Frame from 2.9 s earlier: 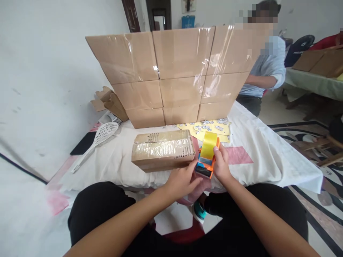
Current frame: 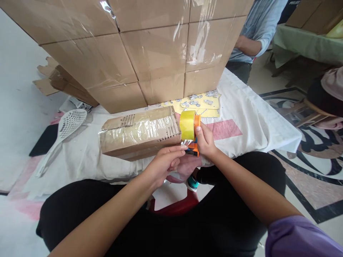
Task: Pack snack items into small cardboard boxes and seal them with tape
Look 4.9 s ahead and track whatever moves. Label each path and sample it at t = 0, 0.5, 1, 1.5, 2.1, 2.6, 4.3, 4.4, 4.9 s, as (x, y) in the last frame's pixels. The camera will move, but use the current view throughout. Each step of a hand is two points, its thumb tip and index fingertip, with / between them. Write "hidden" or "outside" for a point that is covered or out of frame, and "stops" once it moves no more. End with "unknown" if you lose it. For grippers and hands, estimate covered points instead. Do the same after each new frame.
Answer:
orange and blue tape dispenser with yellow roll: (189, 132) (194, 133) (200, 130) (199, 131) (200, 130) (201, 127) (197, 133) (197, 133) (200, 131)
strip of clear tape: hidden hidden hidden hidden hidden hidden (197, 150) (197, 151) (199, 159)
left hand: (188, 152)/(190, 148) (194, 155)/(194, 144) (201, 163)/(205, 155) (199, 162)/(204, 156) (199, 162)/(200, 155) (194, 158)/(192, 149) (202, 154)/(202, 156) (202, 155)/(202, 157) (204, 166)/(204, 166)
right hand: (197, 126)/(190, 132) (204, 122)/(198, 129) (209, 117)/(201, 120) (204, 119)/(200, 120) (203, 118)/(199, 119) (192, 126)/(199, 121) (208, 114)/(204, 128) (208, 114)/(204, 128) (210, 111)/(205, 125)

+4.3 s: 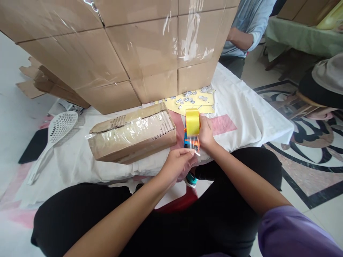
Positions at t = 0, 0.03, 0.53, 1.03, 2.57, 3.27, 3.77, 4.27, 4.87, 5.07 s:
orange and blue tape dispenser with yellow roll: (192, 129) (192, 129) (195, 127) (204, 124) (200, 138) (198, 139) hidden hidden (196, 115) (196, 115)
strip of clear tape: (193, 147) (193, 148) (195, 156) (197, 154) (205, 172) (199, 173) (200, 165) (189, 160) (182, 148) (184, 146)
left hand: (198, 151)/(198, 152) (198, 151)/(198, 153) (200, 162)/(200, 162) (201, 160)/(201, 164) (203, 172)/(197, 179) (198, 170)/(200, 173) (200, 162)/(198, 168) (188, 153)/(190, 158) (180, 149)/(183, 154) (181, 149)/(184, 154)
right hand: (202, 110)/(199, 124) (202, 110)/(199, 124) (204, 107)/(200, 121) (213, 104)/(205, 116) (206, 108)/(194, 122) (205, 111)/(191, 124) unknown

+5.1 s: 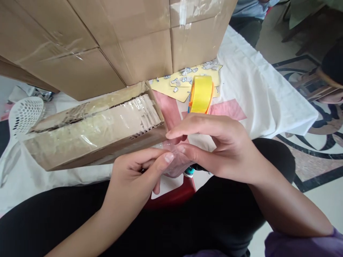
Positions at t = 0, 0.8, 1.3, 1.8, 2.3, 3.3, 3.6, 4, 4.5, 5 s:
strip of clear tape: (174, 153) (166, 160) (163, 155) (95, 107) (96, 103) (115, 110) (122, 109) (123, 110) (128, 109) (128, 109)
left hand: (172, 154)/(176, 160) (169, 155)/(170, 174) (160, 153)/(169, 157) (93, 159)/(108, 137) (84, 149)/(87, 134) (113, 145)/(113, 121) (126, 148)/(134, 128) (131, 148)/(136, 126) stops
right hand: (180, 148)/(166, 143) (170, 149)/(160, 152) (173, 146)/(147, 147) unknown

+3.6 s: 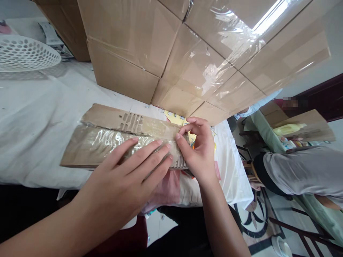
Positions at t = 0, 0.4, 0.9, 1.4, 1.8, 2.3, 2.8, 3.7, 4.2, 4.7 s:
small white sticker: hidden hidden hidden hidden hidden hidden (210, 129) (226, 131) (177, 160) (171, 155)
left hand: (155, 176)/(171, 161) (157, 177)/(170, 159) (161, 179)/(171, 161) (161, 179)/(171, 160) (159, 179)/(170, 162) (162, 179)/(172, 163) (164, 182)/(176, 158) (151, 161)/(164, 157) (145, 156)/(158, 151) (154, 166)/(160, 149)
right hand: (178, 134)/(187, 122) (178, 134)/(188, 123) (174, 145)/(165, 139) (200, 136)/(195, 130) (227, 138)/(222, 135) (205, 130)/(202, 128) (209, 131)/(207, 129) (224, 132)/(224, 128) (183, 162)/(178, 156) (174, 157)/(174, 152)

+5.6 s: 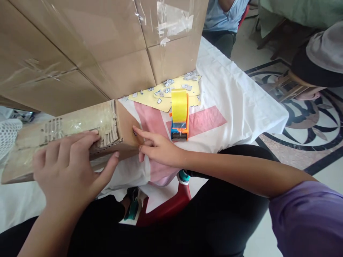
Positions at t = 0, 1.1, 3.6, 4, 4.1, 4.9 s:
long taped cardboard box: (75, 141) (76, 139) (218, 38) stops
small open cardboard box: hidden hidden hidden hidden outside (86, 132)
small white sticker: (135, 129) (131, 129) (218, 41) stops
right hand: (141, 148)/(134, 125) (145, 150)/(129, 129) (214, 81)/(222, 76) (215, 81)/(222, 77) (217, 80)/(221, 79) (220, 79)/(222, 80)

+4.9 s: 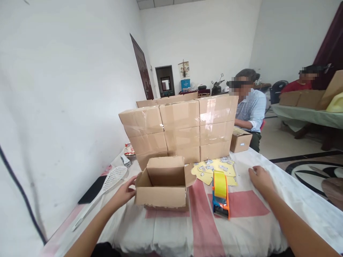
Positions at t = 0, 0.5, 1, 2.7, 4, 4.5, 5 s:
small green and white drink carton: (125, 161) (126, 157) (124, 151) (153, 179) stops
left hand: (140, 188)/(141, 178) (136, 159)/(132, 159) (127, 154)/(123, 150) unknown
right hand: (251, 168)/(253, 168) (249, 168)/(253, 169) (248, 167)/(252, 169) (161, 185)/(159, 172) (161, 184)/(161, 170) (161, 185)/(161, 170) (162, 187)/(160, 172)

